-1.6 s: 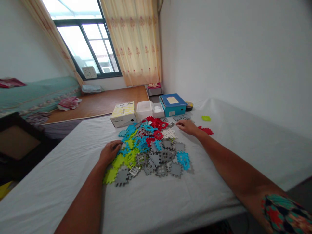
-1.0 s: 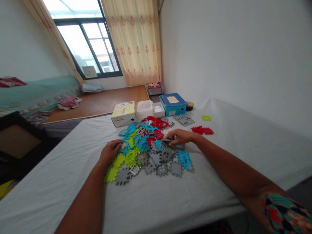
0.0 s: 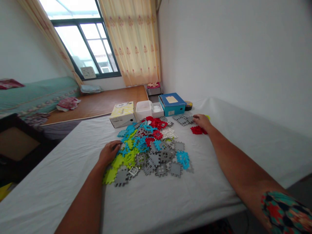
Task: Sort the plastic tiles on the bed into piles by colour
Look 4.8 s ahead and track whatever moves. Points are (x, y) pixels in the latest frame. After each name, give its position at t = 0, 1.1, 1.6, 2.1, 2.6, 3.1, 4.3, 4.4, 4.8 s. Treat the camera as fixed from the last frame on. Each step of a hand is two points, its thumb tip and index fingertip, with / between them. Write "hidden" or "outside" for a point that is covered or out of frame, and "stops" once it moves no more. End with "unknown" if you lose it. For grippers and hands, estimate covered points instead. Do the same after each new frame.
red plastic tile: (157, 135) (158, 137) (166, 131) (192, 121) (203, 128) (202, 129) hidden hidden hidden
white lattice tile: hidden hidden hidden hidden hidden hidden (171, 132) (172, 133) (192, 128)
right hand: (193, 120)/(193, 118) (162, 142)/(158, 137) (168, 134)/(167, 131) (195, 121)/(196, 121) (200, 129)/(199, 126) (169, 139)/(167, 132) (171, 136)/(170, 129) (170, 136)/(169, 130) (189, 128)/(189, 127)

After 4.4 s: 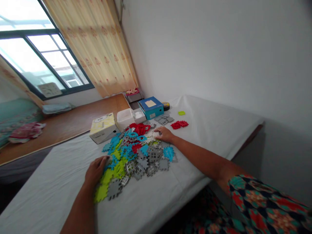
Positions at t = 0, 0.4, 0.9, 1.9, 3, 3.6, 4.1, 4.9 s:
white lattice tile: (156, 134) (172, 126) (178, 123) hidden hidden hidden hidden hidden
white lattice tile: hidden hidden hidden hidden (156, 135) (156, 136) (163, 129) hidden
right hand: (155, 138)/(153, 132) (170, 126)/(169, 125) (175, 124)/(176, 122) (170, 133)/(168, 132) (162, 130)/(161, 131) (160, 138)/(156, 134) (163, 130)/(161, 130) (161, 141)/(158, 137)

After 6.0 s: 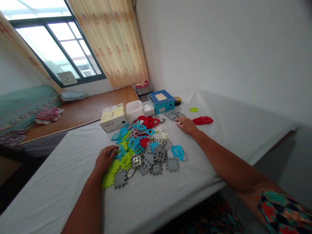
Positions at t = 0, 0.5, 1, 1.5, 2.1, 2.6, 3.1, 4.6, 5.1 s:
white lattice tile: hidden (163, 135) (163, 134) (181, 123) hidden hidden hidden hidden hidden
white lattice tile: hidden hidden hidden (173, 130) (173, 131) (181, 122) hidden hidden hidden
right hand: (176, 124)/(174, 123) (165, 139)/(162, 134) (165, 137)/(163, 136) (181, 123)/(179, 123) (171, 134)/(171, 132) (178, 122)/(178, 121) (163, 135)/(158, 133) (169, 131)/(167, 132) (174, 127)/(171, 125)

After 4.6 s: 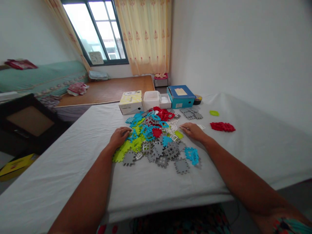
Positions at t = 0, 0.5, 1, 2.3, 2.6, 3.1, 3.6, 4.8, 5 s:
right hand: (183, 127)/(180, 128) (189, 125)/(185, 122) (176, 132)/(173, 131) (195, 123)/(194, 119) (175, 132)/(170, 127) (176, 134)/(173, 134) stops

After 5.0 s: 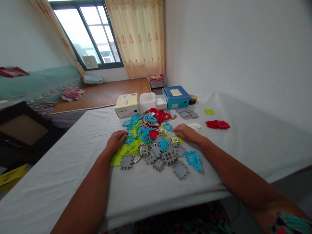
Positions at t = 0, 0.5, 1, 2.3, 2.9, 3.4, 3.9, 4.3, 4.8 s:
blue open frame tile: (167, 127) (167, 127) (167, 127) (166, 125) (174, 125) (175, 126) (193, 115) (228, 132) (231, 133)
right hand: (175, 134)/(171, 132) (179, 135)/(174, 135) (181, 137)/(177, 135) (171, 133)/(165, 128) (178, 128)/(176, 127) (179, 127)/(177, 123) (197, 116)/(196, 113) (232, 130)/(231, 129) (229, 128)/(228, 124)

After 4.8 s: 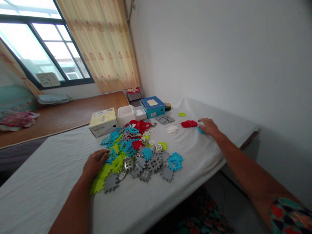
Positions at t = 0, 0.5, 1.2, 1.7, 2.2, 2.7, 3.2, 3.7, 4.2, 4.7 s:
blue open frame tile: (200, 129) (203, 130) (207, 130) stops
blue open frame tile: (175, 160) (175, 160) (175, 160) (175, 157) (210, 128) stops
blue open frame tile: (175, 164) (175, 164) (175, 164) (175, 164) (175, 164) (173, 161) (211, 127) stops
solid blue tile: (147, 153) (147, 153) (147, 153) (147, 153) (147, 153) (147, 153) (147, 153) (147, 153) (149, 153) (201, 131)
right hand: (198, 125)/(197, 122) (186, 123)/(182, 121) (202, 131)/(201, 128) (180, 160)/(174, 149) (209, 131)/(212, 127) (178, 170)/(170, 158) (207, 130)/(210, 126) (161, 158)/(156, 148) (149, 160)/(144, 148) (200, 135)/(198, 128)

